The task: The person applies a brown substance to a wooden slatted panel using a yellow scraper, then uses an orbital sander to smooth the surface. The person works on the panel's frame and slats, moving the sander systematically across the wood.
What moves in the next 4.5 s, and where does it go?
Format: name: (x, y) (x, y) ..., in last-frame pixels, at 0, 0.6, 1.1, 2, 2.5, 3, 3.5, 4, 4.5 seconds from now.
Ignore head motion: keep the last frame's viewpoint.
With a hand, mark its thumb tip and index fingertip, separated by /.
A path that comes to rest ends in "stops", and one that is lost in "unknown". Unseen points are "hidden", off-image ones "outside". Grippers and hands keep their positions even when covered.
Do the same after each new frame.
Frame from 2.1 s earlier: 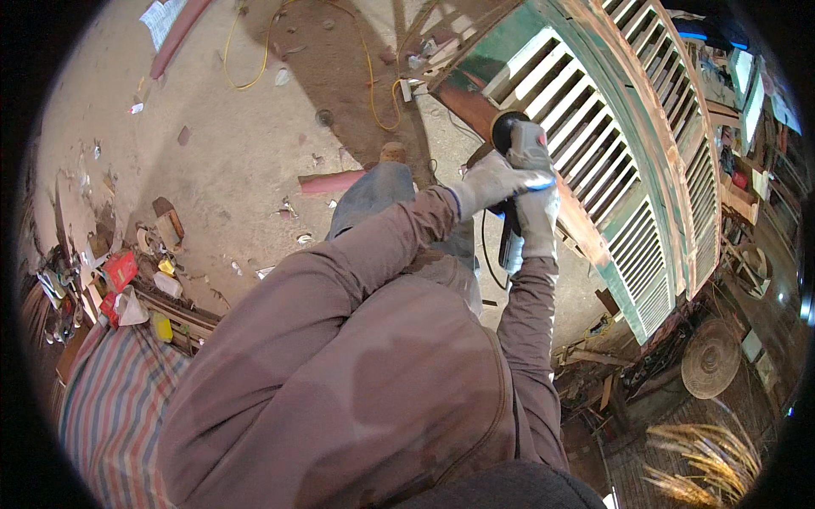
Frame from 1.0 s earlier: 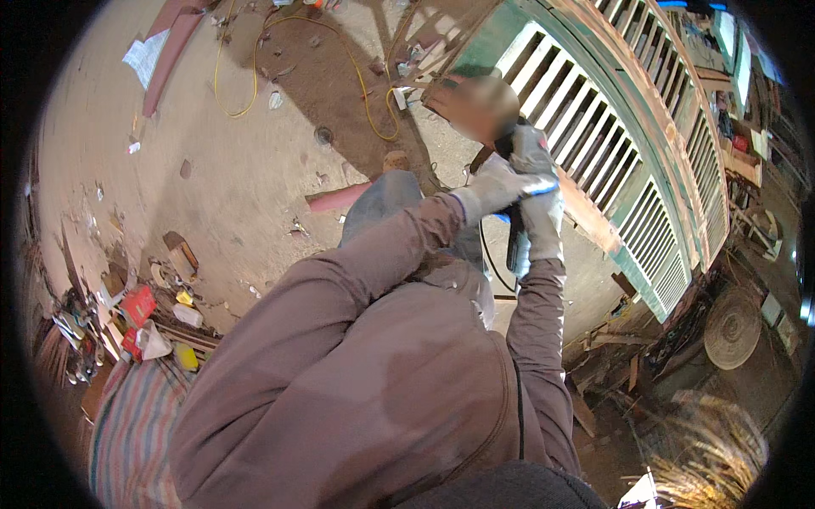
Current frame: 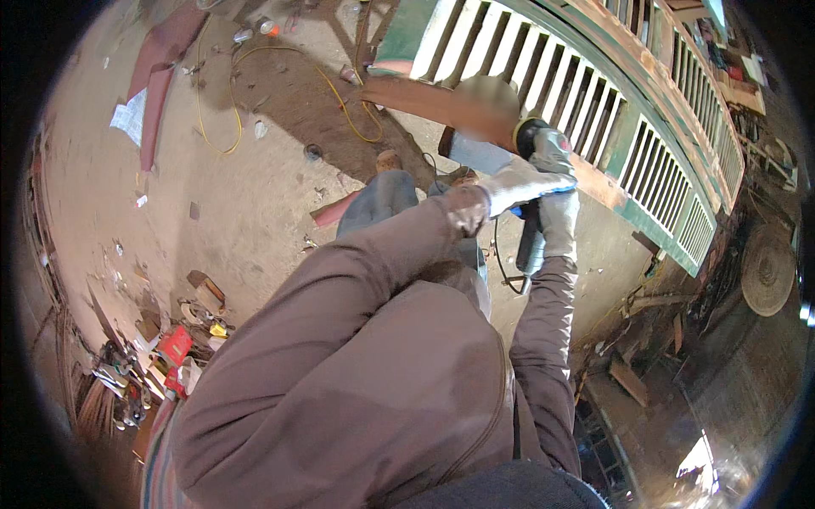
gray corded disc sander: (548, 163) (479, 112) (465, 107) (605, 200) (474, 114) outside (438, 61) outside (422, 60)
left hand: (567, 183)/(554, 188) (486, 128)/(494, 134) (473, 122)/(486, 123) (625, 220)/(604, 220) (495, 132)/(501, 122) outside/(498, 3) (457, 58)/(465, 69) (509, 1)/outside (439, 47)/(443, 50)
right hand: (538, 172)/(542, 165) (463, 125)/(477, 116) (455, 121)/(477, 109) (597, 207)/(596, 199) (476, 132)/(485, 113) (475, 15)/(471, 3) (456, 72)/(456, 47) (509, 11)/(504, 1) (445, 69)/(444, 39)

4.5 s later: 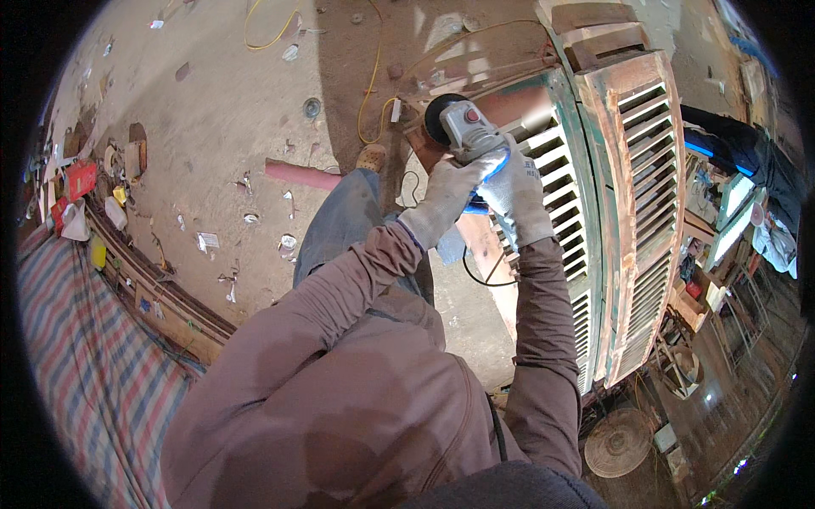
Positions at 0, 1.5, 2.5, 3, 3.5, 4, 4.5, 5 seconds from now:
gray corded disc sander: (476, 143) (564, 140) (538, 247) (531, 134) (521, 126) (526, 131) (550, 154) (565, 199)
green-painted wooden slatted shutter: (541, 235) (541, 235) (518, 256) (531, 261) stops
left hand: (503, 153)/(500, 151) (541, 148)/(515, 138) (427, 152)/(399, 121) (541, 131)/(532, 159) (534, 138)/(531, 152) (533, 154)/(535, 153) (569, 165)/(556, 176) (584, 218)/(562, 219)
right hand: (485, 163)/(505, 137) (546, 136)/(554, 134) (516, 246)/(534, 245) (509, 137)/(527, 137) (513, 129)/(530, 126) (513, 132)/(531, 125) (535, 148)/(545, 143) (548, 202)/(560, 206)

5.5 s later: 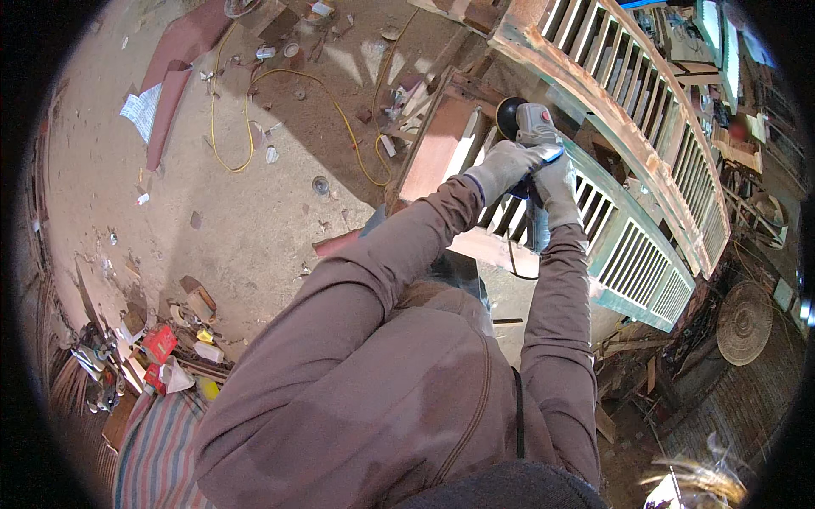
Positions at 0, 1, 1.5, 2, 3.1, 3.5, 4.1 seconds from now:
gray corded disc sander: (537, 140) (511, 111) (573, 173) (622, 229) (586, 188) (626, 232) (581, 165)
left hand: (552, 153)/(545, 160) (518, 119)/(516, 130) (591, 183)/(579, 194) (647, 242)/(630, 245) (604, 199)/(591, 208) (645, 246)/(629, 246) (600, 173)/(583, 179)
right hand: (523, 156)/(540, 148) (508, 115)/(519, 118) (561, 174)/(567, 169) (613, 232)/(614, 232) (576, 193)/(585, 190) (617, 233)/(619, 230) (572, 165)/(576, 164)

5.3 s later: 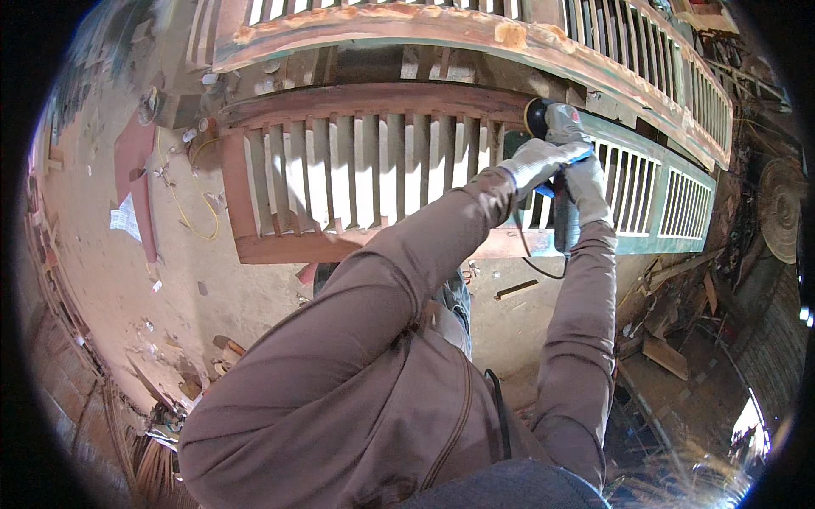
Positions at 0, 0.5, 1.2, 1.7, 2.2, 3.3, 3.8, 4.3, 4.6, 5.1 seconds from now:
gray corded disc sander: (564, 143) (534, 129) (546, 187) (546, 201) (561, 130) (529, 195) (544, 159) (568, 221) (565, 217) (574, 150)
left hand: (586, 148)/(572, 164) (559, 138)/(552, 153) (567, 204)/(562, 198) (569, 214)/(564, 203) (592, 146)/(585, 132) (554, 194)/(549, 187) (568, 165)/(567, 161) (587, 226)/(575, 215) (591, 225)/(576, 215) (600, 160)/(593, 149)
right hand: (555, 151)/(564, 143) (523, 143)/(540, 124) (550, 199)/(552, 184) (551, 220)/(556, 188) (568, 148)/(566, 125) (544, 212)/(534, 176) (563, 178)/(555, 156) (581, 241)/(576, 213) (582, 235)/(573, 203) (586, 168)/(584, 130)

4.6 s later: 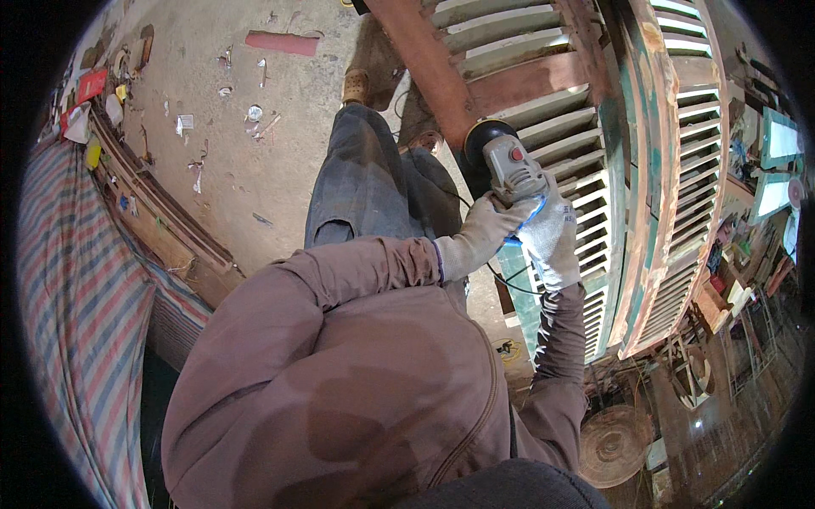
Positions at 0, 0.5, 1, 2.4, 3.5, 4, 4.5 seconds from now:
gray corded disc sander: (516, 176) (586, 146) (551, 166) (619, 138) (573, 150) (493, 91) (600, 70)
left hand: (534, 207)/(521, 193) (605, 170)/(602, 164) (567, 192)/(564, 185) (639, 164)/(625, 167) (597, 181)/(586, 178) (519, 110)/(517, 112) (621, 86)/(608, 88)
right hand: (511, 208)/(538, 174) (574, 174)/(606, 151) (534, 198)/(566, 164) (606, 158)/(621, 145) (563, 171)/(586, 150) (491, 118)/(520, 94) (593, 112)/(609, 102)

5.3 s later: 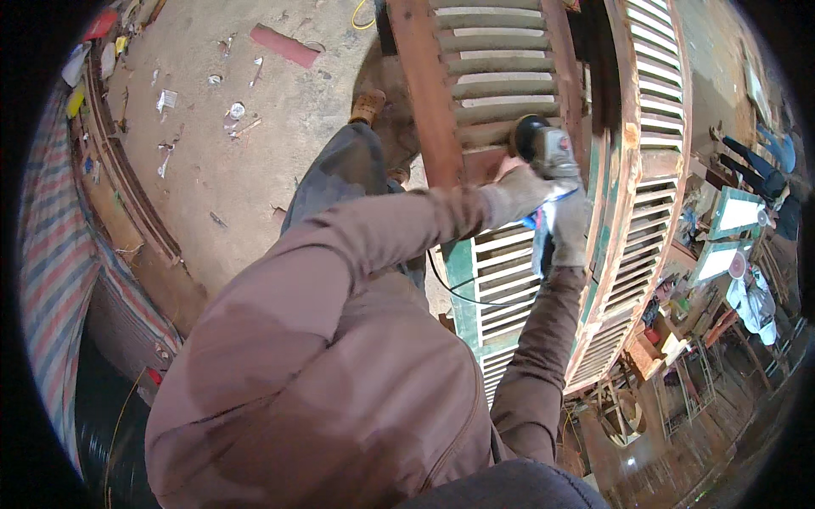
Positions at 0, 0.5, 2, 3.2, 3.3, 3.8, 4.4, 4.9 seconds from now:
gray corded disc sander: (554, 165) (541, 138) (521, 125) (504, 117) (473, 102) (567, 96) (564, 103) (535, 76)
left hand: (568, 184)/(553, 186) (560, 161)/(546, 161) (538, 145)/(522, 151) (520, 153)/(502, 159) (494, 115)/(484, 119) (587, 103)/(576, 115) (581, 109)/(565, 126) (558, 91)/(542, 101)
right hand: (532, 205)/(551, 195) (527, 178)/(546, 162) (507, 150)/(529, 136) (494, 139)/(516, 124) (467, 131)/(493, 113) (551, 134)/(567, 123) (543, 145)/(557, 139) (521, 102)/(544, 89)

